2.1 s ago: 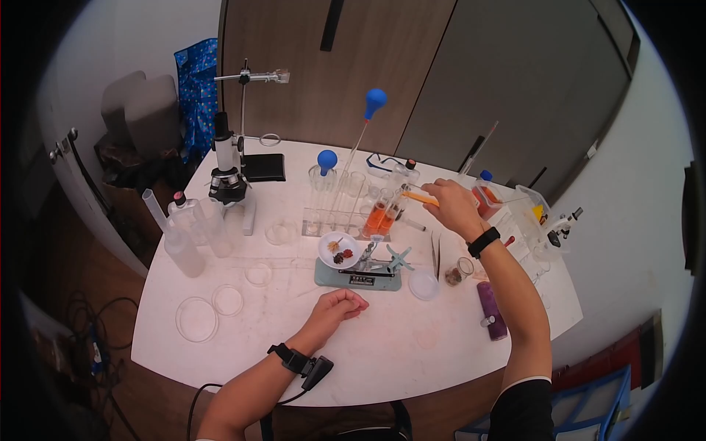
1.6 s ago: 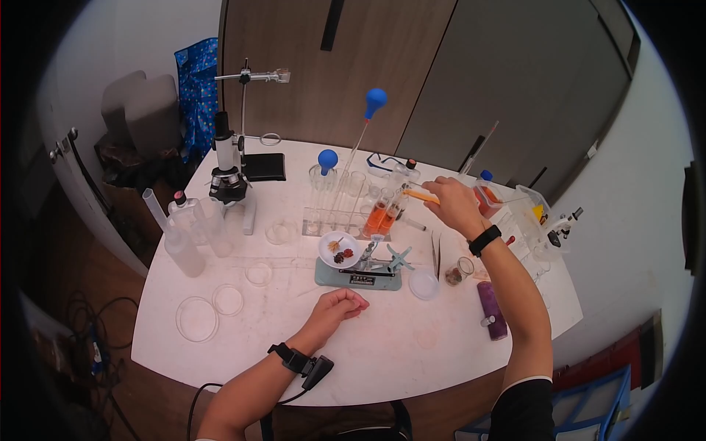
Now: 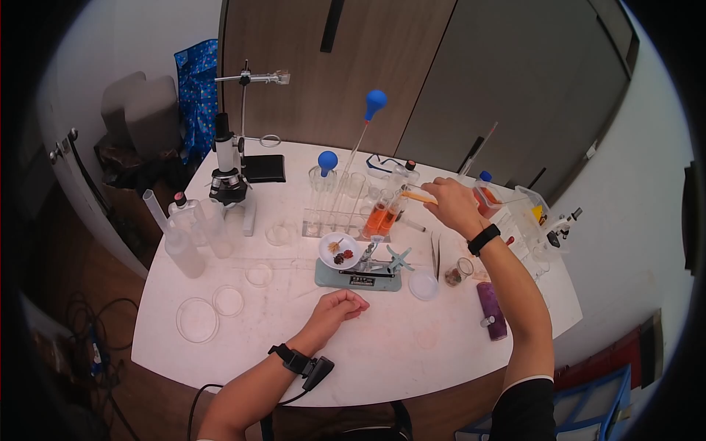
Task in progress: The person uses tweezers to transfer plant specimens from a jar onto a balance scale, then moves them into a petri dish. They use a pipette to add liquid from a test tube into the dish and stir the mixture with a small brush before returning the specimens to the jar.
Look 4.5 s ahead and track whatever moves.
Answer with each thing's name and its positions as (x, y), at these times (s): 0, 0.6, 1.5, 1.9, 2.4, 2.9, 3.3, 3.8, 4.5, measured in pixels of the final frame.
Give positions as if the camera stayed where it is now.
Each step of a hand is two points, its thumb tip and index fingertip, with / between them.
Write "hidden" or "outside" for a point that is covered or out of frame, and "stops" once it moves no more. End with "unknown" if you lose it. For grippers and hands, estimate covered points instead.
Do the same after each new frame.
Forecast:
small clear glass test tube: (424, 197) (423, 197) (422, 195) (421, 192) (421, 189) (418, 186) (415, 183) stops
right hand: (429, 205)/(427, 189) (429, 203)/(427, 188) (429, 202)/(426, 187) (430, 201)/(425, 186) (431, 197)/(427, 184) (430, 189)/(426, 184) (432, 183)/(425, 180) (430, 181)/(424, 177) (426, 179)/(425, 180)

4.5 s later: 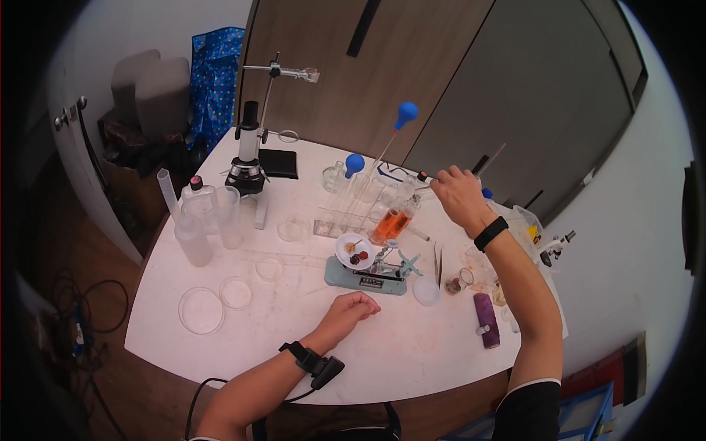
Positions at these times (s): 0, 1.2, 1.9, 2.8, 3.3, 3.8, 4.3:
right hand: (443, 191)/(442, 192) (441, 189)/(440, 190) (440, 193)/(439, 193) (441, 195)/(440, 195) (442, 195)/(440, 195) (444, 198)/(441, 192) (434, 207)/(436, 196)

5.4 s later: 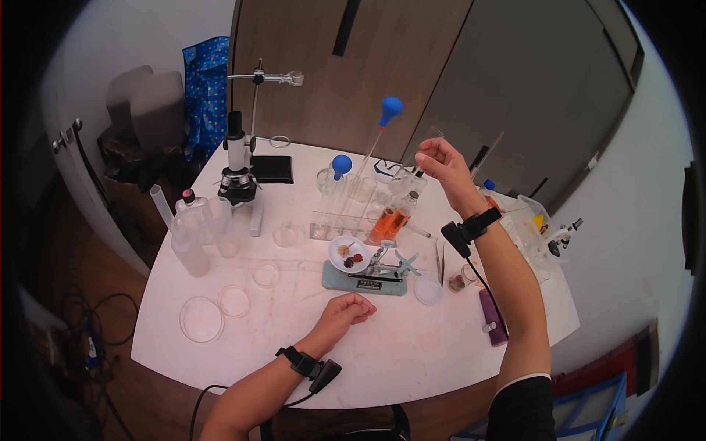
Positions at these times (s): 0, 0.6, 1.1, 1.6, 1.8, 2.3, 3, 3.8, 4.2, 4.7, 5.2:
small clear glass test tube: (424, 159) (395, 173) (383, 188) (381, 193) (378, 195) (375, 200) (371, 208) (368, 210) (367, 211) stops
right hand: (419, 157)/(421, 149) (395, 174)/(400, 166) (385, 188)/(388, 179) (382, 196)/(388, 187) (381, 199)/(386, 190) (380, 203)/(384, 195) (379, 211)/(386, 200) (375, 220)/(381, 204) (376, 221)/(383, 205) (400, 209)/(403, 182) (455, 301)/(454, 302)

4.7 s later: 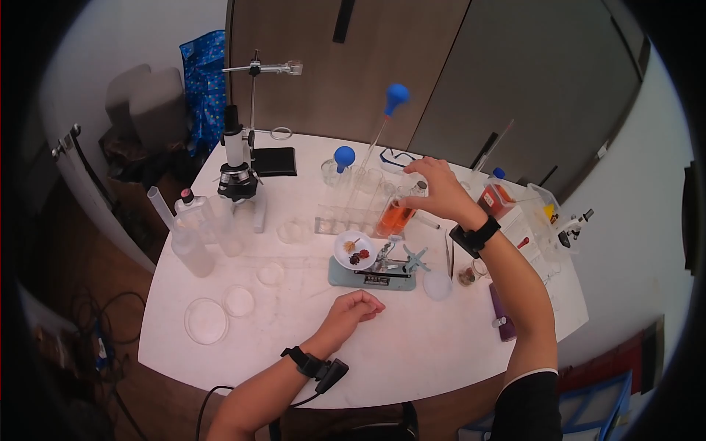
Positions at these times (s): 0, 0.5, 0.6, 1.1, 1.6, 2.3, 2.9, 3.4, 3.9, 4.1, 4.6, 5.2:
empty white plastic balance pan: (437, 284) (437, 284) (437, 284) (437, 284) (438, 283) (433, 289) (428, 312) (441, 265) (421, 254) stops
right hand: (407, 202)/(411, 174) (466, 299)/(464, 300) (464, 296)/(462, 298) (451, 289)/(455, 288) (449, 273)/(450, 267) (443, 281)/(445, 276) (441, 300)/(444, 299) (455, 262)/(456, 267) (437, 248)/(440, 254) (436, 250)/(439, 255) (437, 255)/(440, 263) (453, 275)/(461, 290)

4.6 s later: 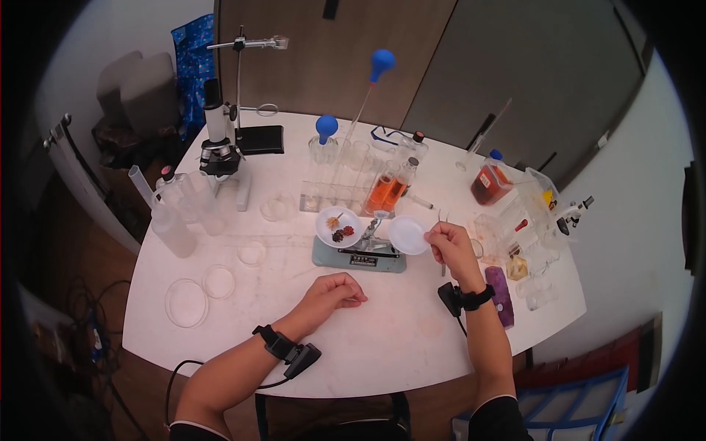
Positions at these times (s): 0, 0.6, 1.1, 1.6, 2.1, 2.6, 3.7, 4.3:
left hand: (353, 287)/(359, 293) (350, 284)/(355, 290) (340, 270)/(340, 278) (340, 281)/(344, 275) (335, 266)/(340, 274) (318, 261)/(321, 265) (349, 247)/(324, 205) (311, 234)/(302, 216)
right hand: (428, 234)/(431, 242) (445, 256)/(453, 273) (388, 301)/(398, 311) (397, 306)/(388, 302) (391, 302)/(383, 300) (390, 299)/(389, 305) stops

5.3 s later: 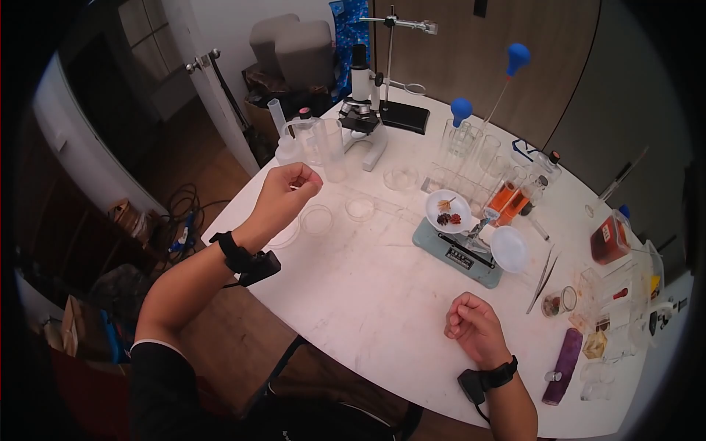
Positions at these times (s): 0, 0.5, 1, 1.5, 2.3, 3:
medium clear petri dish: (317, 219) (317, 219) (315, 221) (316, 221) (332, 197) (398, 176)
left hand: (315, 184)/(317, 185) (336, 195)/(327, 187) (314, 239)/(308, 202) (315, 236)/(310, 206) (346, 208)/(334, 178) (406, 192)/(397, 161)

